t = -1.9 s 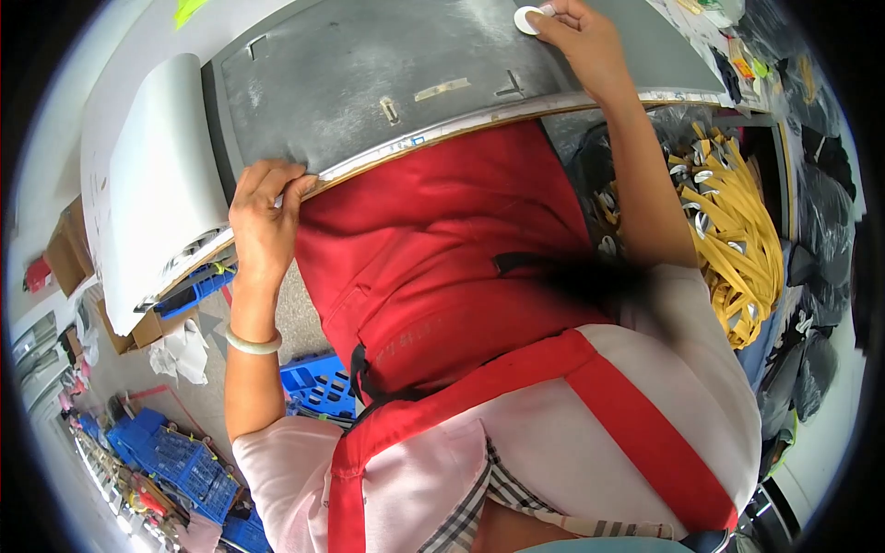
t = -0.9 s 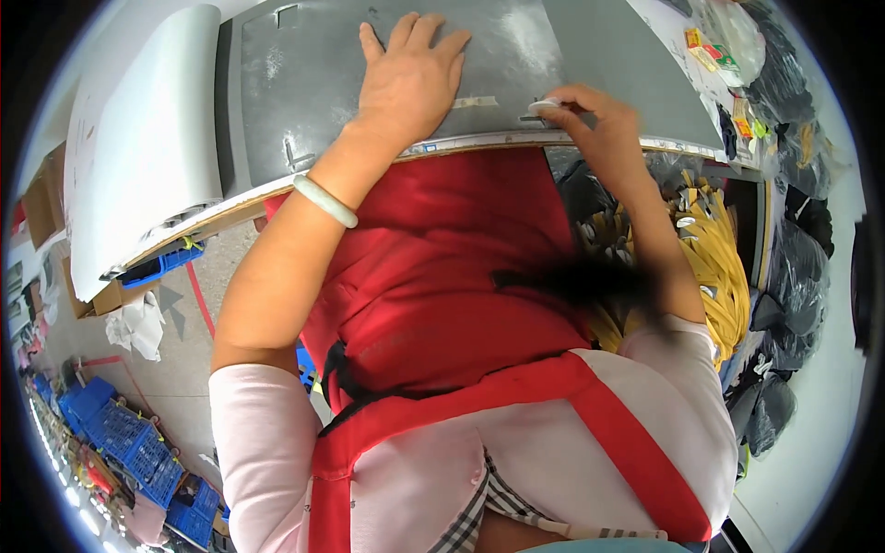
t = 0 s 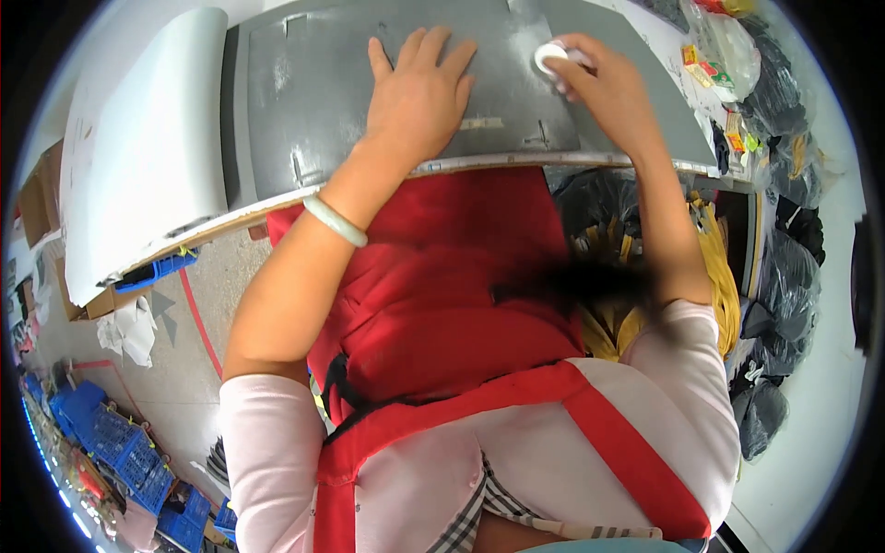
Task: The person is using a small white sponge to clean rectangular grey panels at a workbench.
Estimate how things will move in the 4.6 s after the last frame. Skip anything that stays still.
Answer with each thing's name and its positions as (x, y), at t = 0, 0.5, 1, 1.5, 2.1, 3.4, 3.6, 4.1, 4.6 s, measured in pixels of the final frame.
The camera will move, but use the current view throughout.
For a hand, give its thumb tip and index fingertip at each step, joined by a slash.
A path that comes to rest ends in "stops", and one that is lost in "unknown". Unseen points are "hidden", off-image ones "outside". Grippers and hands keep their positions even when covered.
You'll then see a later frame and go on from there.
small white chalk disc: (549, 58) outside (518, 4) (311, 7) (309, 14) (312, 160) (331, 119) (566, 20) outside
grey slotted template panel: (408, 90) (407, 87) (406, 84) (397, 80) (403, 73) (416, 73) (391, 81) (422, 75) (437, 56)
right hand: (550, 66)/(550, 49) outside outside (309, 5)/(327, 2) (309, 0)/(315, 2) (313, 156)/(313, 152) (350, 110)/(357, 96) (565, 17)/(563, 21) outside

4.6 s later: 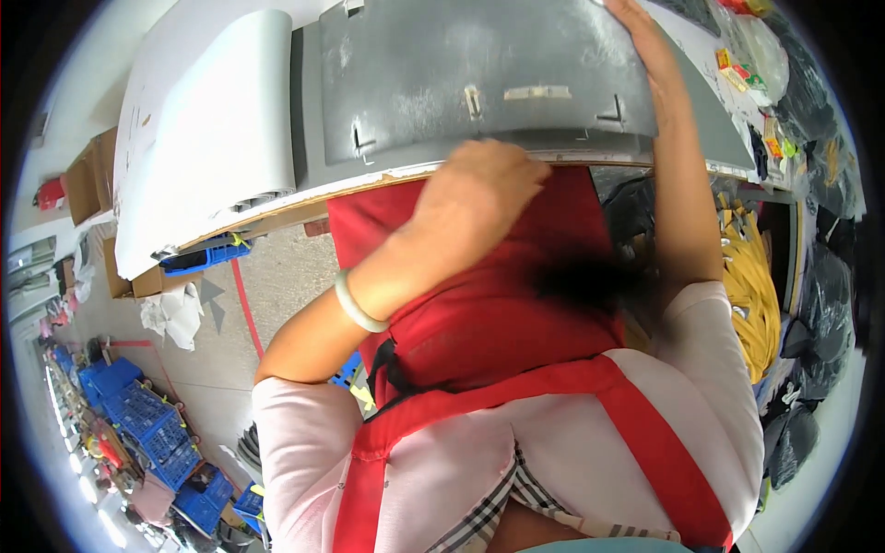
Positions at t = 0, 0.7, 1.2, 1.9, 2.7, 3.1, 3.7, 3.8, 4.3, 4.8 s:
small white chalk disc: (600, 3) hidden hidden (671, 31) (658, 19) (617, 26) (591, 69) (601, 67) (612, 78) (620, 93)
grey slotted template panel: (484, 62) (473, 48) (486, 48) (492, 40) (514, 34) (469, 77) (457, 88) (463, 82) (466, 83) (467, 91)
grey sheet with white backing: (705, 118) (517, 134) (528, 136) (707, 90) (235, 132) (221, 129) stops
left hand: (525, 184)/(539, 163) (451, 154)/(459, 139) (447, 161)/(469, 142) (548, 33)/(549, 19) (152, 222)/(158, 238) (214, 151)/(208, 131) (372, 177)/(364, 160) (375, 169)/(366, 154) (381, 167)/(373, 153) (383, 174)/(376, 160)
right hand: (610, 0)/outside (604, 1)/outside outside (665, 37)/(642, 21) (649, 19)/(617, 16) (611, 26)/(611, 27) (589, 71)/(590, 70) (597, 71)/(598, 68) (614, 78)/(610, 75) (620, 93)/(615, 90)

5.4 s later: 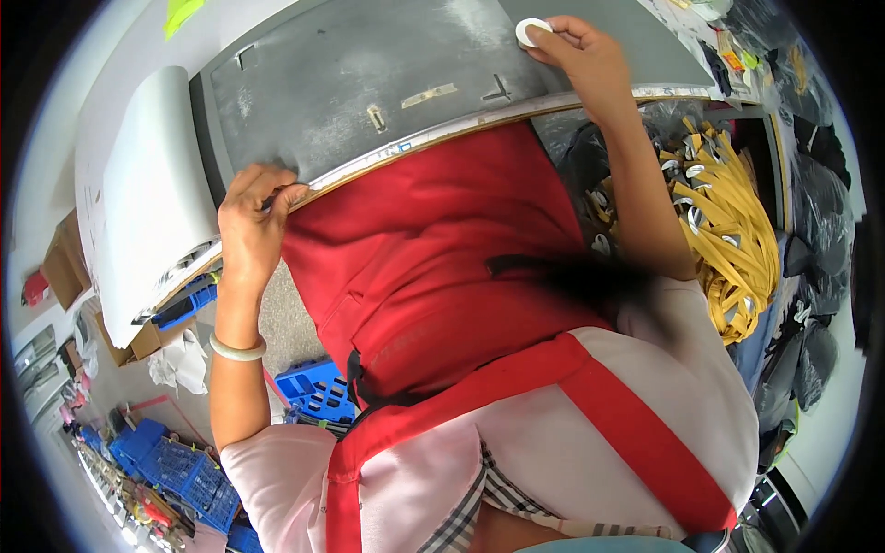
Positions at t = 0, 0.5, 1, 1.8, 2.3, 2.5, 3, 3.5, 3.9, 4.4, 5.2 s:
small white chalk disc: (532, 32) (523, 37) (544, 39) (505, 88) (512, 66) (489, 1) (523, 87) (490, 11) outside outside outside
left hand: (300, 190)/(289, 180) (300, 187)/(288, 179) (412, 67)/(405, 65) (415, 58)/(414, 34) (412, 59)/(411, 34) (420, 59)/(421, 34) stops
right hand: (538, 32)/(532, 30) (525, 40)/(523, 39) (540, 39)/(542, 37) (504, 90)/(506, 81) (507, 73)/(508, 64) (490, 6)/(493, 0) (520, 85)/(522, 79) (486, 12)/(487, 12) outside outside outside

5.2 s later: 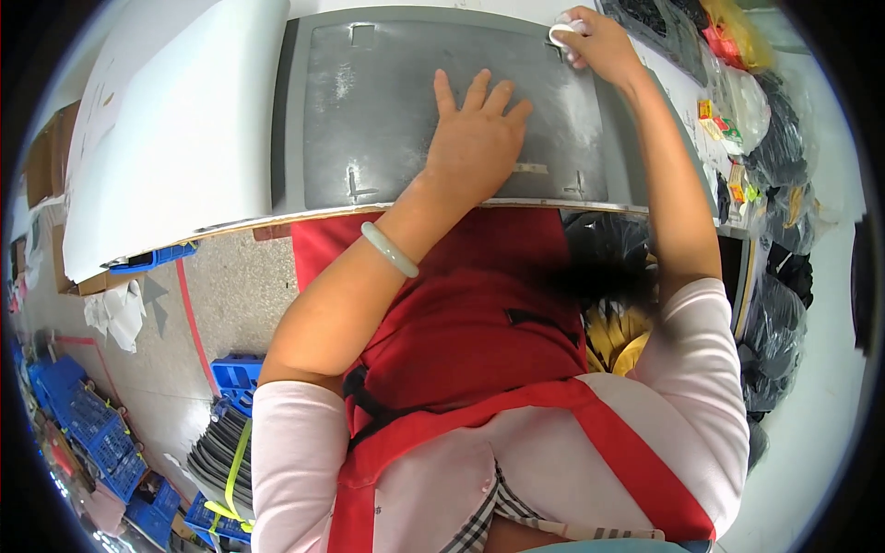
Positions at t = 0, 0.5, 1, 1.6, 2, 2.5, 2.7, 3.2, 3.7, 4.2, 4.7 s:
small white chalk disc: (561, 33) (372, 14) (379, 20) (374, 164) (378, 160) (398, 158) (593, 73) (612, 79) (586, 67) (615, 65) hidden
grey slotted template panel: (456, 111) (444, 105) (451, 98) (460, 96) (458, 93) (447, 103) (464, 108) (472, 115) (467, 106) (487, 68) (479, 71)
grey sheet with white backing: (680, 145) (680, 145) (680, 145) (680, 145) (680, 145) (680, 145) (680, 145) (680, 145) (680, 145) (540, 178) (524, 176)
left hand: (513, 127)/(520, 103) (531, 132)/(525, 102) (535, 130)/(532, 99) (536, 141)/(535, 109) (533, 135)/(532, 103) (528, 126)/(527, 102) (532, 128)/(534, 107) (515, 123)/(520, 100) (516, 136)/(528, 113) (461, 188)/(462, 168) (445, 185)/(448, 167)
right hand: (552, 37)/(559, 39) (366, 13)/(377, 12) (380, 9)/(384, 11) (375, 156)/(386, 152) (382, 164)/(388, 152) (430, 136)/(432, 116) (578, 76)/(578, 75) (615, 75)/(609, 76) (592, 69)/(574, 61) (622, 55)/(603, 43) (614, 59)/(594, 48)

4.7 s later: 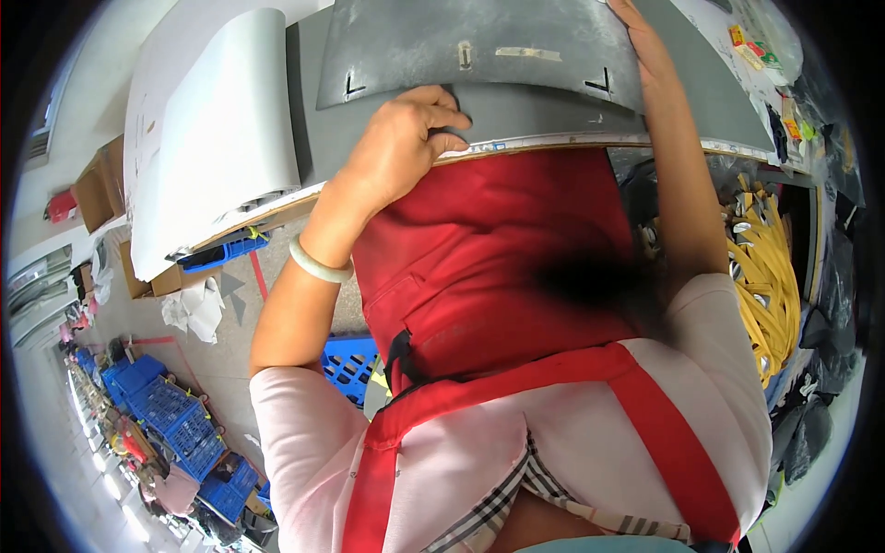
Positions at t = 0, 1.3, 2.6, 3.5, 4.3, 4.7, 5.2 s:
small white chalk disc: hidden hidden hidden hidden (702, 44) (705, 52) (646, 7)
grey slotted template panel: (477, 28) (469, 37) (475, 37) outside outside (575, 24) (521, 40)
grey sheet with white backing: (532, 113) (522, 117) (526, 117) (470, 94) outside (206, 147) (228, 129)
left hand: (459, 137)/(460, 120) (459, 137)/(463, 117) (461, 138)/(459, 122) (604, 128)/(629, 116) outside (110, 242)/(113, 241) (143, 180)/(131, 173)
right hand: outside outside outside outside (702, 45)/(669, 28) (708, 54)/(680, 40) (651, 7)/(636, 5)

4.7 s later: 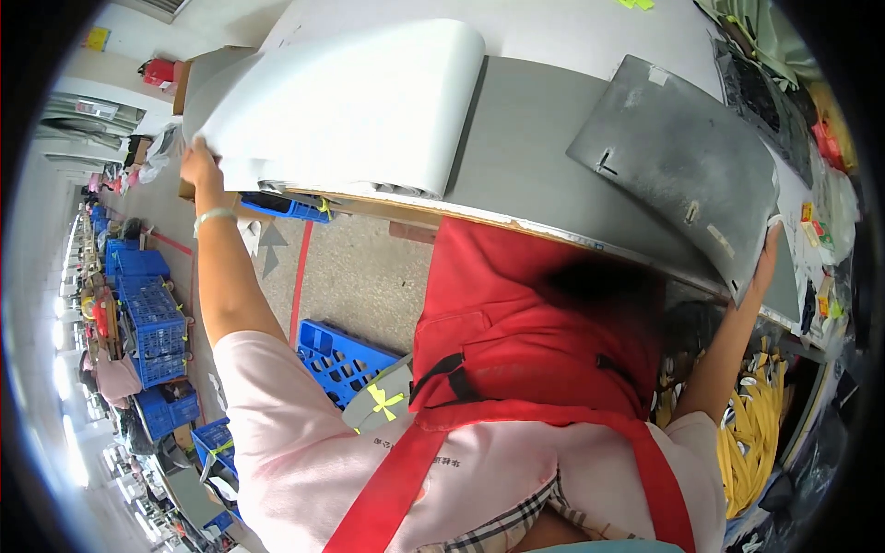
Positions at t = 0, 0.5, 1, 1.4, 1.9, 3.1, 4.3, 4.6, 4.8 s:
small white chalk disc: (774, 221) (745, 172) (722, 181) (720, 182) (719, 185) (711, 191) (720, 192) (688, 241) (676, 250)
grey slotted template panel: (684, 163) (642, 162) (617, 158) (609, 175) (606, 179) (611, 180) (597, 172) stops
grey sheet with white backing: (346, 111) (401, 112) stops
left hand: (202, 134)/(204, 135) (277, 102)/(268, 88) (537, 204)/(532, 180) (521, 223)/(521, 200) (517, 221)/(513, 204) (515, 219)/(510, 208) (651, 191)/(645, 185) (644, 186)/(655, 170) (650, 187)/(662, 170)
right hand: (776, 224)/(759, 205) (749, 175)/(738, 167) (720, 181)/(718, 181) (727, 185)/(719, 182) (724, 185)/(720, 188) (717, 180)/(714, 184) (723, 192)/(719, 188) (687, 244)/(689, 239) (676, 251)/(679, 248)

